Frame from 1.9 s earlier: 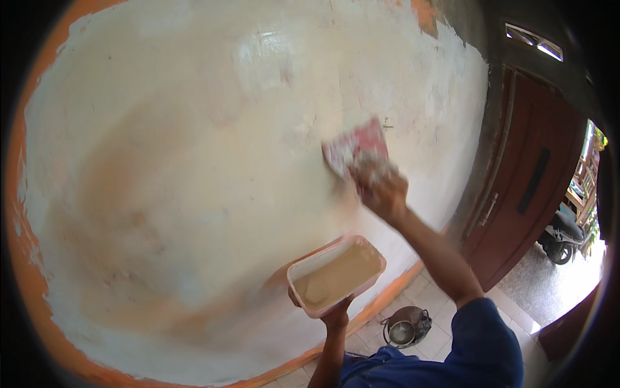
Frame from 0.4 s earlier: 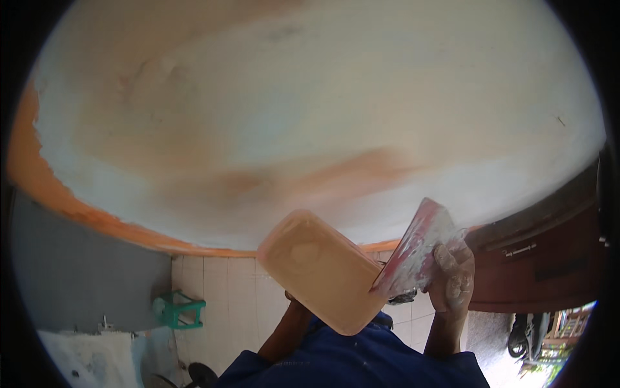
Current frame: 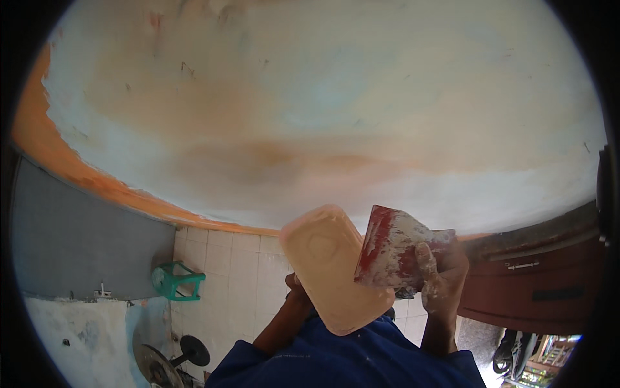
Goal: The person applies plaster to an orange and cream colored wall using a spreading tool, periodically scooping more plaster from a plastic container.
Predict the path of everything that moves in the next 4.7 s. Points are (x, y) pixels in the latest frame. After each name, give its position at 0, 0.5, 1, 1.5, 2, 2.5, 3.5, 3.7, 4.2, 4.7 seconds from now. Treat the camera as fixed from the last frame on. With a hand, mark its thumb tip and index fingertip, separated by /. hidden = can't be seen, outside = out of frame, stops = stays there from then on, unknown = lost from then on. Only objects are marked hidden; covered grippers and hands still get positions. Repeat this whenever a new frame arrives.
pink plastic plaster container: (334, 270) (337, 299) (347, 295) (352, 294) (349, 293) (346, 303) (335, 307) stops
red plaster scraper: (397, 248) (364, 291) (352, 305) (362, 301) (372, 294) (353, 295) (335, 295) (344, 301) (352, 307) (351, 306)
left hand: (326, 279)/(336, 237) (319, 302)/(334, 254) (321, 306)/(340, 254) (326, 301)/(343, 243) (316, 294)/(343, 251) (304, 281)/(340, 252) (299, 284)/(336, 260) (286, 280)/(333, 258) (274, 279)/(333, 259) (315, 320)/(335, 257)
right hand: (419, 248)/(420, 241) (373, 299)/(381, 278) (362, 315)/(365, 297) (370, 317)/(373, 295) (378, 308)/(388, 286) (366, 308)/(376, 289) (335, 314)/(354, 290) (348, 325)/(368, 295) (365, 321)/(379, 299) (356, 319)/(375, 298)

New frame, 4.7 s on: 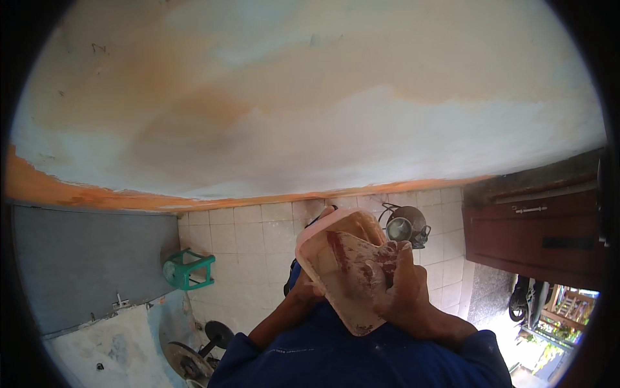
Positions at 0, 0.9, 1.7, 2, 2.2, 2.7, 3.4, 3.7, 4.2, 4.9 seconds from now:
red plaster scraper: (361, 263) (353, 264) (357, 265) (356, 263) (350, 265) (331, 264) (346, 265) (341, 261) (331, 262) (351, 264)
right hand: (370, 277)/(388, 248) (360, 281)/(380, 250) (367, 281)/(382, 252) (368, 280)/(385, 256) (360, 285)/(378, 259) (339, 280)/(352, 252) (360, 275)/(373, 253) (350, 279)/(368, 250) (341, 281)/(361, 246) (360, 281)/(378, 252)

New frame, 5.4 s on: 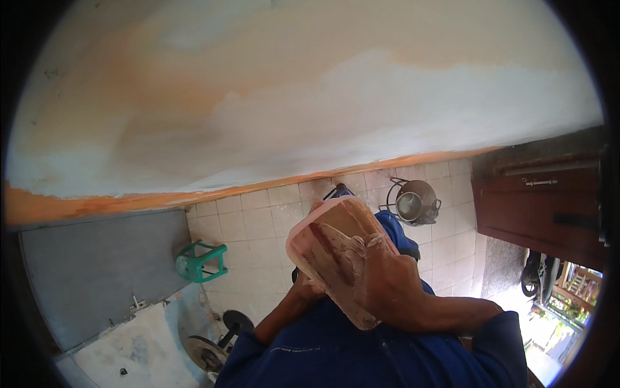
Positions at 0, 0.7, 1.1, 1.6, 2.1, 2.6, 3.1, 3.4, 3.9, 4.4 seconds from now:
pink plastic plaster container: (339, 261) (345, 258) (348, 257) (351, 254) (351, 230) (367, 210) (374, 203) (376, 207) (376, 195) (379, 201)
red plaster scraper: (344, 254) (338, 254) (348, 258) (363, 251) (419, 205) (440, 202) (447, 194) stops
left hand: (298, 250)/(339, 213) (299, 244)/(344, 211) (299, 244)/(346, 211) (295, 245)/(344, 212) (285, 221)/(326, 187) (313, 188)/(343, 171) (318, 191)/(348, 170) (320, 191)/(351, 169) (322, 183)/(353, 158) (326, 191)/(354, 163)
right hand: (354, 268)/(366, 254) (347, 267)/(363, 239) (363, 268)/(371, 236) (380, 246)/(386, 224) (435, 218)/(442, 191) (440, 228)/(444, 208) (462, 218)/(451, 194) (458, 210)/(448, 181) (460, 212)/(451, 182) (465, 208)/(453, 177)

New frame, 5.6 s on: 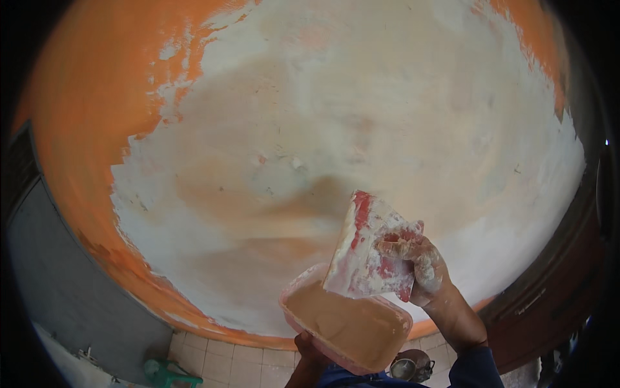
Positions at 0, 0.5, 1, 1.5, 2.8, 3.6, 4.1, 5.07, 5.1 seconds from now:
pink plastic plaster container: (346, 323) (343, 316) (339, 320) (343, 322) (332, 325) (337, 329) stops
red plaster scraper: (371, 248) (421, 120) (336, 8) outside outside outside (322, 44) (338, 47) (338, 69)
left hand: (315, 326)/(325, 306) (309, 334)/(320, 298) (301, 336)/(315, 302) (296, 339)/(311, 303) (305, 343)/(308, 315) (302, 347)/(309, 317) (305, 352)/(309, 321) stops
right hand: (391, 247)/(379, 238) (473, 150)/(440, 118) (312, 49)/(326, 41) outside (316, 34)/(319, 19) outside (326, 58)/(329, 32) (318, 73)/(325, 65) (327, 107)/(325, 90)

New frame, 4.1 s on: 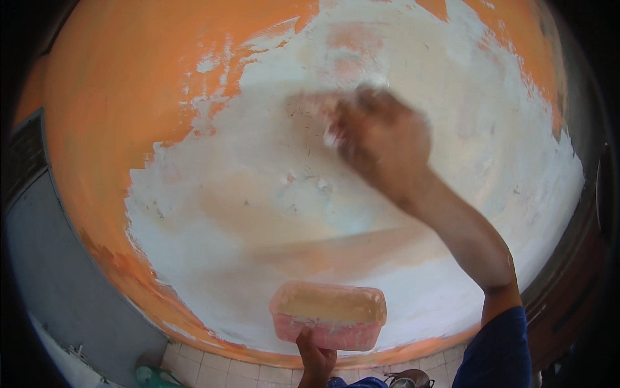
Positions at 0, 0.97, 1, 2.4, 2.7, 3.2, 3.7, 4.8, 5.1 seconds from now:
red plaster scraper: (334, 113) (342, 107) (341, 121) (343, 182) (361, 24) (342, 39) (334, 170) (344, 172) (347, 28)
left hand: (305, 328)/(308, 306) (308, 326)/(308, 306) (308, 327)/(307, 308) (301, 331)/(304, 309) (298, 329)/(301, 308) (298, 327)/(300, 307) (294, 329)/(299, 308) stops
right hand: (336, 122)/(339, 105) (328, 124)/(333, 120) (331, 147)/(331, 136) (339, 202)/(336, 180) (368, 45)/(374, 35) (343, 76)/(353, 54) (328, 186)/(333, 175) (328, 198)/(336, 188) (356, 61)/(354, 44)

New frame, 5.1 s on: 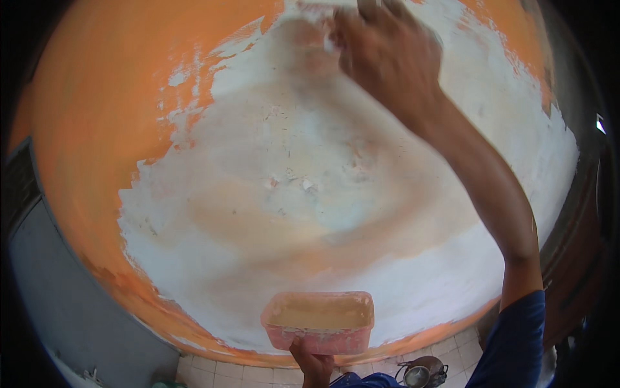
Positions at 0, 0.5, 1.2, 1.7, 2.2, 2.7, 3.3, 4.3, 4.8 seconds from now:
pink plastic plaster container: (318, 322) (319, 328) (344, 364) (358, 376) (356, 379) (355, 381) (355, 382) (344, 387) (343, 383)
red plaster scraper: (325, 19) (362, 239) (387, 331) (371, 365) (373, 373) (362, 377) (362, 376) (351, 375) (362, 369)
left hand: (294, 338)/(298, 316) (295, 342)/(301, 324) (306, 359)/(328, 339) (322, 377)/(348, 354) unknown
right hand: (338, 57)/(335, 37) (375, 268)/(383, 259) (395, 328)/(395, 322) (382, 368)/(387, 348) (383, 377)/(388, 357) (373, 379)/(379, 360) (373, 377)/(379, 359) (361, 385)/(373, 364) (369, 375)/(379, 358)

